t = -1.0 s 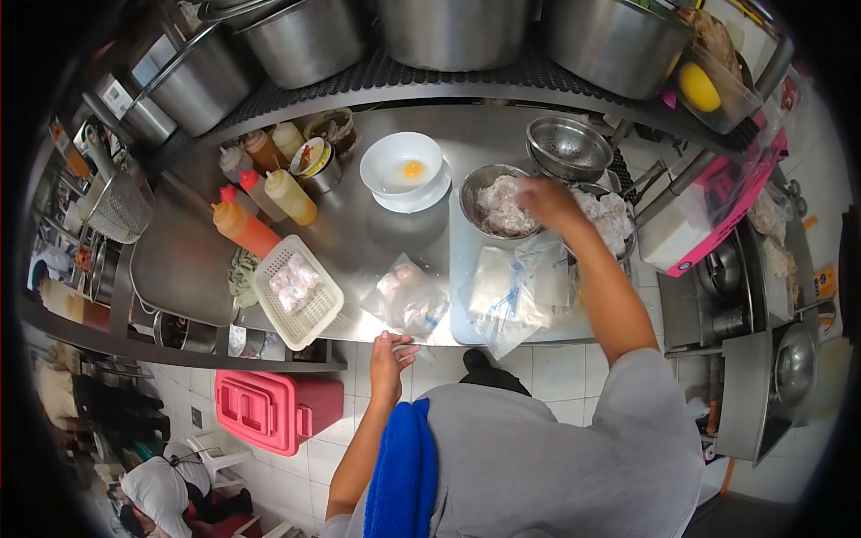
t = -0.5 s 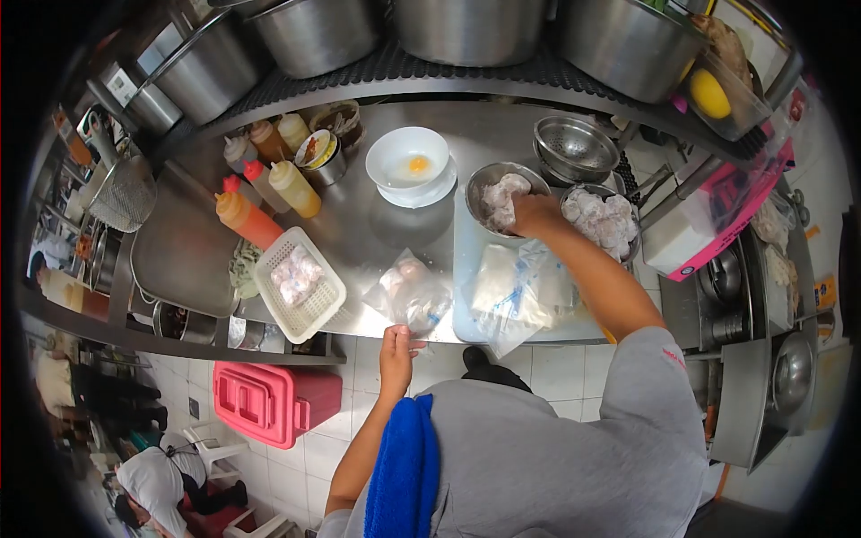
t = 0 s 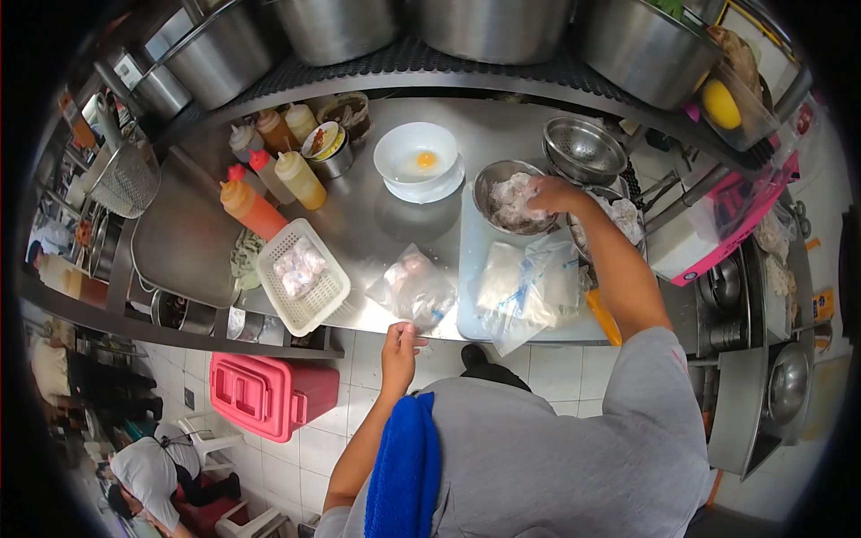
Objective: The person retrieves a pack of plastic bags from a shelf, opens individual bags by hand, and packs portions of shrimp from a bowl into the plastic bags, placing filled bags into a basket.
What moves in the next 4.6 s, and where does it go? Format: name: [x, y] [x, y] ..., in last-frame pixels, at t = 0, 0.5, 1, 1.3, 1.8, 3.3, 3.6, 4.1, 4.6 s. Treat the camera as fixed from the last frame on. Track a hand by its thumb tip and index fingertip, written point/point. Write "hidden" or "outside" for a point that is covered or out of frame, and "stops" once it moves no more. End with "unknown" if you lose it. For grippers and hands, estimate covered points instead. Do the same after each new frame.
clear plastic bag with shrimp: [414, 288] [411, 288] [413, 289] [412, 288] [416, 290] [392, 300] [393, 302] [396, 294] [398, 295]
handful of raw shrimp: [530, 196] [532, 184] [533, 191] [527, 194] [530, 192] [398, 302] [395, 294] hidden hidden
left hand: [408, 326]/[413, 328] [414, 329]/[414, 328] [414, 331]/[416, 331] [417, 329]/[417, 330] [424, 330]/[410, 328] [400, 340]/[397, 340] [409, 345]/[406, 342] [411, 341]/[403, 338] [423, 336]/[416, 336]
right hand: [530, 212]/[531, 193] [546, 176]/[532, 176] [548, 175]/[529, 181] [534, 181]/[525, 180] [532, 180]/[529, 177] [404, 320]/[393, 303] [387, 315]/[384, 307] [435, 320]/[427, 310] [507, 220]/[489, 212]

